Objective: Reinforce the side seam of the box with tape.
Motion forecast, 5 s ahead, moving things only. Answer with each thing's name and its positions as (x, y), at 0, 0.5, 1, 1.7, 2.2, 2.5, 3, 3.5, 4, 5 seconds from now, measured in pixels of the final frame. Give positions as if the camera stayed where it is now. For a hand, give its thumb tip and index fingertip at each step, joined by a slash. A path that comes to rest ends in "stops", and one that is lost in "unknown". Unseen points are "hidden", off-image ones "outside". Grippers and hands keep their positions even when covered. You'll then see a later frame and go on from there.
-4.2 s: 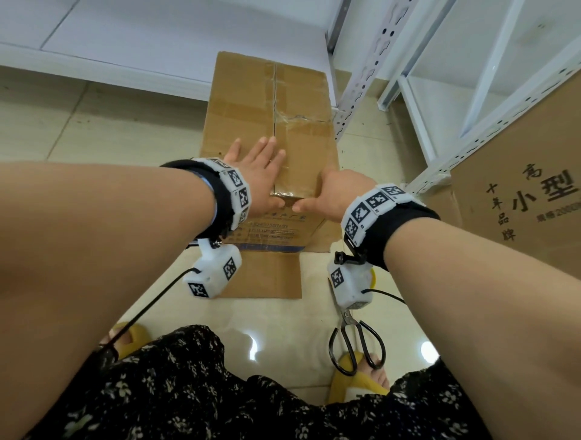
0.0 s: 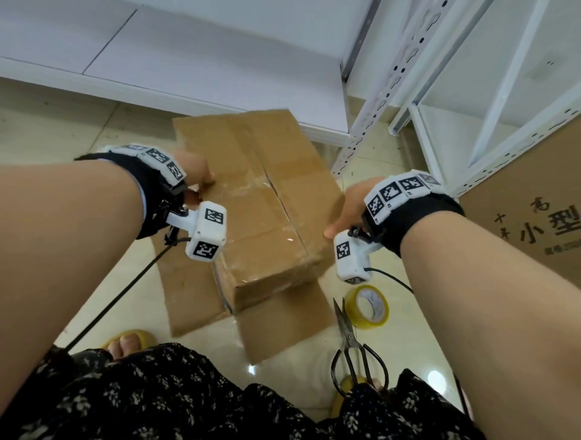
small brown cardboard box: (261, 213) (283, 187) (295, 144) stops
yellowish clear tape roll: (367, 306) (367, 306) (367, 306) (367, 306) (376, 273) (375, 249) (357, 232) (349, 238) (346, 225) (376, 223)
left hand: (214, 179)/(210, 186) (242, 168)/(233, 132) (316, 171)/(323, 170) (384, 221)/(394, 229) (367, 191)/(373, 196) (361, 189)/(367, 189) (335, 200)/(352, 199) (325, 206)/(336, 212) (334, 184)/(336, 185) (297, 171)/(298, 158)
right hand: (324, 230)/(350, 222) (315, 213)/(342, 214) (361, 241)/(361, 245) (365, 339)/(363, 322) (390, 280)/(392, 282) (392, 240)/(391, 243) (373, 214)/(365, 211) (358, 224)/(353, 226) (351, 197)/(351, 211) (357, 186)/(356, 191)

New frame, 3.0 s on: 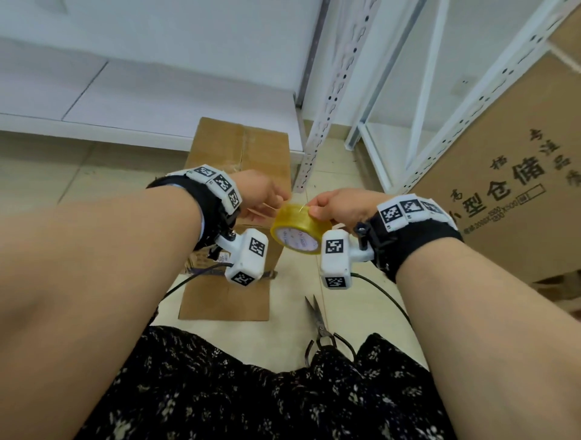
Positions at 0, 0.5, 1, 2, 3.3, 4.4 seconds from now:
yellowish clear tape roll: (300, 229) (294, 233) (290, 223) (313, 219) (259, 219) (268, 218)
left hand: (278, 204)/(290, 202) (272, 210)/(280, 213) (277, 192)/(277, 193) (247, 185)/(249, 175) (134, 210)/(131, 213) (155, 216)/(155, 230)
right hand: (309, 212)/(307, 212) (298, 221)/(298, 224) (291, 201)/(295, 213) (295, 192)/(296, 196) (224, 195)/(254, 208) (238, 201)/(261, 199)

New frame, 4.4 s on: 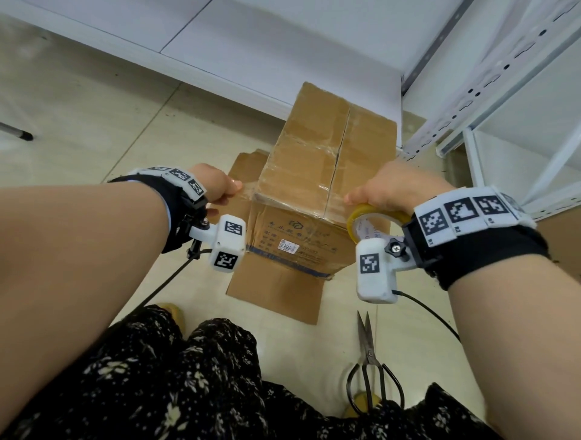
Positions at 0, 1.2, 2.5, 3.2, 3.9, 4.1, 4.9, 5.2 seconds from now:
yellowish clear tape roll: (376, 227) (386, 231) (406, 245) (412, 252) (409, 252) (419, 255) (346, 263) (343, 257)
left hand: (239, 186)/(235, 201) (257, 172)/(250, 185) (291, 190)/(274, 185) (293, 190)/(276, 186) (334, 202)/(334, 203) (353, 214)/(355, 214) stops
right hand: (344, 196)/(372, 201) (357, 202)/(385, 207) (367, 221)/(399, 223) (370, 221)/(411, 231) (373, 225)/(405, 231) (380, 231)/(404, 236) (335, 305)/(333, 292) (311, 249)/(311, 277)

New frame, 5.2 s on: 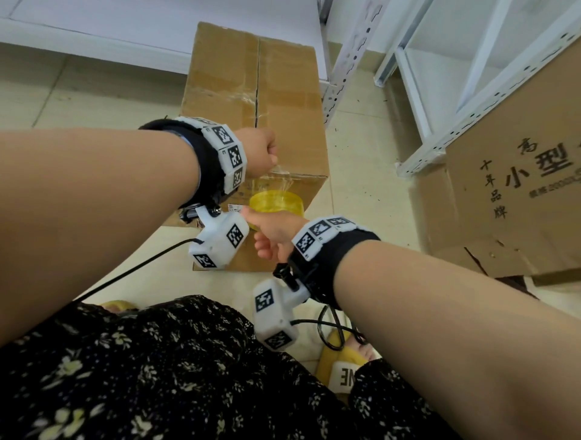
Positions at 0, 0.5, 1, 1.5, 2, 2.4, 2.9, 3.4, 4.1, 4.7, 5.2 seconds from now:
small brown cardboard box: (256, 122) (256, 122) (256, 122) (256, 122) (256, 122) (256, 122) (256, 122) (256, 122) (256, 122) (256, 122) (218, 118)
yellowish clear tape roll: (276, 207) (269, 216) (332, 218) (379, 196) (387, 185) (389, 194) (396, 147) (391, 192) (367, 205) (331, 208) (292, 216)
left hand: (273, 156)/(273, 157) (273, 156)/(272, 157) (275, 157)/(271, 157) (274, 158)/(270, 157) (273, 164)/(267, 160) (268, 164)/(275, 162) (257, 155)/(266, 148) (265, 157)/(266, 154) (270, 162)/(279, 163) (320, 191)/(322, 178) (250, 161)/(221, 124)
right hand: (239, 206)/(249, 235) (258, 218)/(267, 229) (334, 189)/(331, 214) (343, 162)/(377, 186) (346, 154)/(386, 164) (344, 167)/(387, 178) (337, 109)/(374, 125) (347, 162)/(390, 172) (339, 179)/(373, 189) (316, 190)/(331, 194) (270, 199)/(299, 207)

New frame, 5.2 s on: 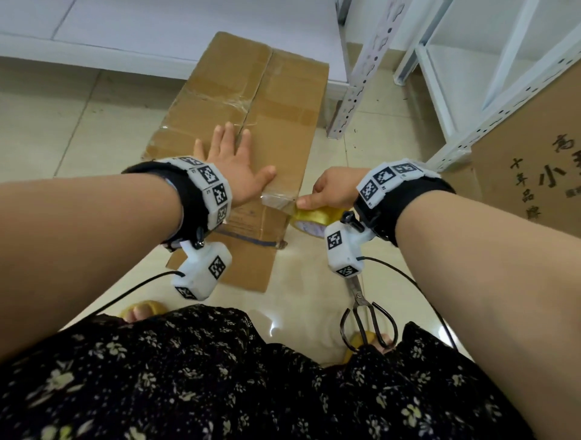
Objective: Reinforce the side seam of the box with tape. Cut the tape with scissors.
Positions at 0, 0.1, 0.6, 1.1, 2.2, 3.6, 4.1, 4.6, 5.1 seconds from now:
small brown cardboard box: (243, 127) (237, 124) (253, 143) stops
yellowish clear tape roll: (317, 220) (309, 225) (308, 239) (305, 237) (316, 243) (316, 243) (319, 248) (316, 241) (315, 242)
black-handled metal scissors: (360, 302) (360, 302) (360, 302) (360, 302) (360, 299) (379, 198) (365, 200) (367, 200) (361, 199)
left hand: (274, 168)/(245, 132) (267, 166)/(243, 127) (313, 196)/(295, 142) (302, 206)/(290, 138) (333, 203)/(345, 171) (310, 184)/(346, 178) (335, 223)/(328, 227) (322, 252)/(326, 232) (317, 256)/(326, 240)
right hand: (293, 204)/(322, 211) (287, 204)/(317, 212) (291, 211)/(308, 224) (287, 209)/(311, 221) (368, 304)/(369, 299) (386, 226)/(384, 181) (367, 226)/(363, 184) stops

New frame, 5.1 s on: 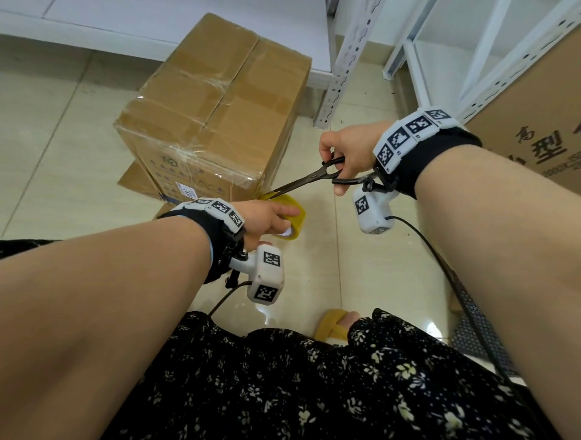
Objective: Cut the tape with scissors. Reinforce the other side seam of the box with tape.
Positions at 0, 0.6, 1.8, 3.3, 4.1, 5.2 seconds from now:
yellowish clear tape roll: (284, 217) (286, 220) (310, 224) (332, 159) (324, 120) (320, 115)
black-handled metal scissors: (323, 173) (330, 174) (336, 251) (328, 274) stops
left hand: (286, 229)/(296, 216) (288, 231)/(300, 216) (301, 228)/(316, 221) (349, 149)/(327, 140) (332, 105)/(320, 84) (326, 123)/(327, 82)
right hand: (334, 199)/(330, 164) (339, 198)/(337, 167) (340, 263)/(348, 261) (345, 126)/(346, 134) (341, 77)/(334, 86) (336, 94)/(339, 93)

